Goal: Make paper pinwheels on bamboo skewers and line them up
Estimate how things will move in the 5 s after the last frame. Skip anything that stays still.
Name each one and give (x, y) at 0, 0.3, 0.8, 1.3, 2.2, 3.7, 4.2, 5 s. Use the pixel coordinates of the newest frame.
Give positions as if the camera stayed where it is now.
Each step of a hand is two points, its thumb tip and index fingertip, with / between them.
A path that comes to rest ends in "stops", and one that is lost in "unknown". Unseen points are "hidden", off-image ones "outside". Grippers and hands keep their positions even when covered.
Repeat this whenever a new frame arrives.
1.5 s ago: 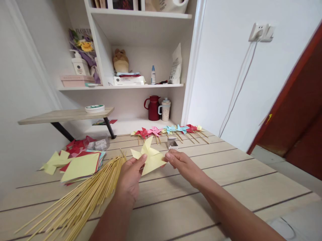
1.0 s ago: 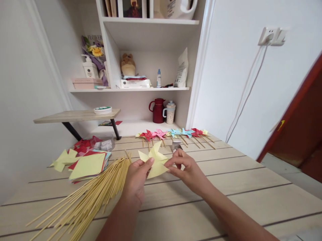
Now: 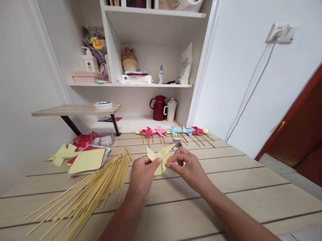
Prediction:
yellow paper pinwheel: (161, 157) (161, 158) (162, 157) (160, 157) (165, 158) (165, 162) (155, 156) (148, 150)
left hand: (166, 157)/(163, 156) (166, 159)/(164, 157) (165, 158)/(164, 156) (164, 156)/(162, 159) (168, 158)/(167, 156) (166, 163)/(165, 161) (158, 158)/(155, 158) (149, 152)/(148, 151)
right hand: (166, 163)/(168, 166) (167, 163)/(169, 167) (167, 163)/(169, 167) (171, 155)/(167, 146) (168, 161)/(170, 163) (170, 159)/(169, 157) (187, 141)/(184, 138) (185, 157)/(183, 157)

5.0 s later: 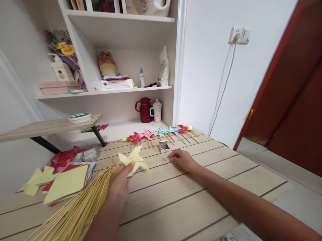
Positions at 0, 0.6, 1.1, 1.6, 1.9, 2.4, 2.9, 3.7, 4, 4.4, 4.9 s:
yellow paper pinwheel: (133, 160) (140, 158) (139, 158) (141, 159) (142, 160) (146, 161) stops
small metal pin: (168, 159) (165, 161) (164, 160) (164, 155) (163, 154) (159, 157) hidden hidden hidden hidden hidden
left hand: (135, 162)/(134, 161) (142, 159)/(140, 158) (140, 160)/(140, 158) (142, 160)/(141, 158) (143, 161)/(142, 159) (146, 162)/(145, 160) (145, 161)/(146, 159) (146, 163)/(146, 161) (146, 162)/(146, 160) stops
right hand: (172, 159)/(170, 159) (166, 161)/(164, 161) (167, 158)/(163, 158) (165, 155)/(162, 153) (164, 155)/(162, 154) (158, 157)/(157, 152) (143, 163)/(145, 160) (145, 162)/(151, 163) (146, 162)/(152, 164) (147, 159)/(153, 162) (148, 160)/(152, 163)

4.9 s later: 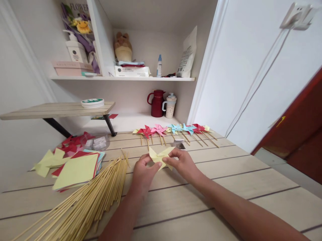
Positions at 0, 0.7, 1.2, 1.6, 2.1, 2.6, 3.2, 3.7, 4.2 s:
yellow paper pinwheel: (160, 157) (158, 157) (155, 157) (153, 157) (153, 157) (154, 158) (154, 158) (153, 158) (160, 159)
left hand: (162, 162)/(160, 155) (158, 160)/(158, 156) (155, 159)/(155, 157) (154, 159)/(153, 157) (154, 159)/(154, 159) (155, 160)/(154, 160) (155, 160)/(153, 159) (155, 160)/(153, 159) (160, 161)/(160, 159)
right hand: (164, 158)/(168, 162) (164, 158)/(165, 160) (183, 156)/(181, 157) (185, 159)/(180, 157) (179, 162)/(178, 160) (181, 163)/(179, 164) (179, 162)/(178, 162) (168, 163)/(170, 165) (166, 165)/(167, 168)

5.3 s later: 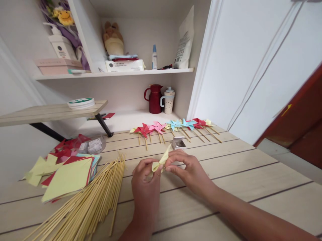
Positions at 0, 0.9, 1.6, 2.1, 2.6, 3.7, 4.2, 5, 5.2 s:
yellow paper pinwheel: (162, 161) (165, 161) (166, 165) (168, 164) (168, 168) (167, 169) (169, 171) (165, 165) (165, 165)
left hand: (160, 165)/(162, 166) (160, 166)/(161, 165) (161, 169)/(164, 165) (161, 171)/(164, 166) (160, 174)/(166, 167) (160, 169)/(162, 167) (158, 175)/(166, 169) (161, 168)/(161, 167) (160, 167)/(161, 167)
right hand: (165, 167)/(167, 170) (166, 166)/(173, 152) (164, 169)/(161, 160) (164, 168)/(163, 168) (166, 170)/(164, 168) (168, 168)/(166, 165) (169, 170)/(171, 170) (166, 167)/(166, 165) (166, 167)/(166, 165)

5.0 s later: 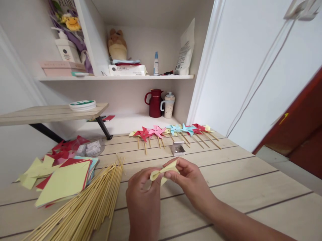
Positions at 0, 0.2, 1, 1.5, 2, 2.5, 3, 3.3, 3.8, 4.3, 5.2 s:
yellow paper pinwheel: (165, 171) (165, 171) (176, 180) (176, 182) (175, 180) (177, 167) (172, 159) (171, 169) (167, 167) (166, 168) (174, 156)
left hand: (160, 173)/(160, 172) (159, 172)/(160, 172) (155, 183)/(171, 178) (158, 181)/(170, 178) (160, 180)/(170, 177) (160, 175)/(169, 166) (159, 193)/(164, 182) (152, 233)/(164, 230) (66, 225)/(79, 213) (105, 236)/outside (127, 228)/(134, 213)
right hand: (165, 173)/(165, 171) (166, 172)/(166, 171) (175, 172)/(175, 174) (173, 175)/(172, 175) (174, 173)/(173, 174) (174, 163)/(173, 164) (176, 160)/(177, 160) (174, 169)/(175, 168) (170, 170)/(170, 163) (170, 173)/(170, 168) (179, 160)/(180, 155)

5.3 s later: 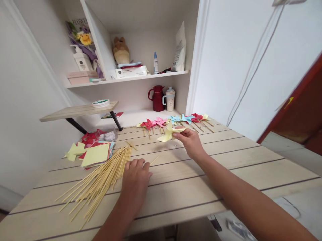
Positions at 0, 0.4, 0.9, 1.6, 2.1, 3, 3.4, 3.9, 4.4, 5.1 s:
yellow paper pinwheel: (170, 133) (172, 130) (169, 135) (170, 134) (168, 136) (167, 136) (168, 136) (164, 140) (171, 133) (173, 133)
bamboo skewer: (151, 163) (153, 154) (157, 160) (162, 163) (159, 157) (158, 160) (158, 159) (166, 197) (191, 203) hidden
left hand: (147, 174)/(150, 169) (144, 158)/(149, 160) (152, 154)/(152, 157) (155, 164)/(156, 167) (154, 159)/(155, 162) (158, 164)/(157, 164) (153, 161)/(154, 164) (153, 160)/(155, 161) outside/(217, 222) (151, 172)/(157, 156)
right hand: (173, 134)/(174, 133) (175, 132)/(178, 132) (170, 136)/(170, 138) (172, 135)/(172, 137) (169, 138)/(170, 139) (169, 137)/(170, 139) (169, 137)/(170, 139) (165, 141)/(165, 140) (171, 134)/(171, 135) (173, 133)/(172, 133)

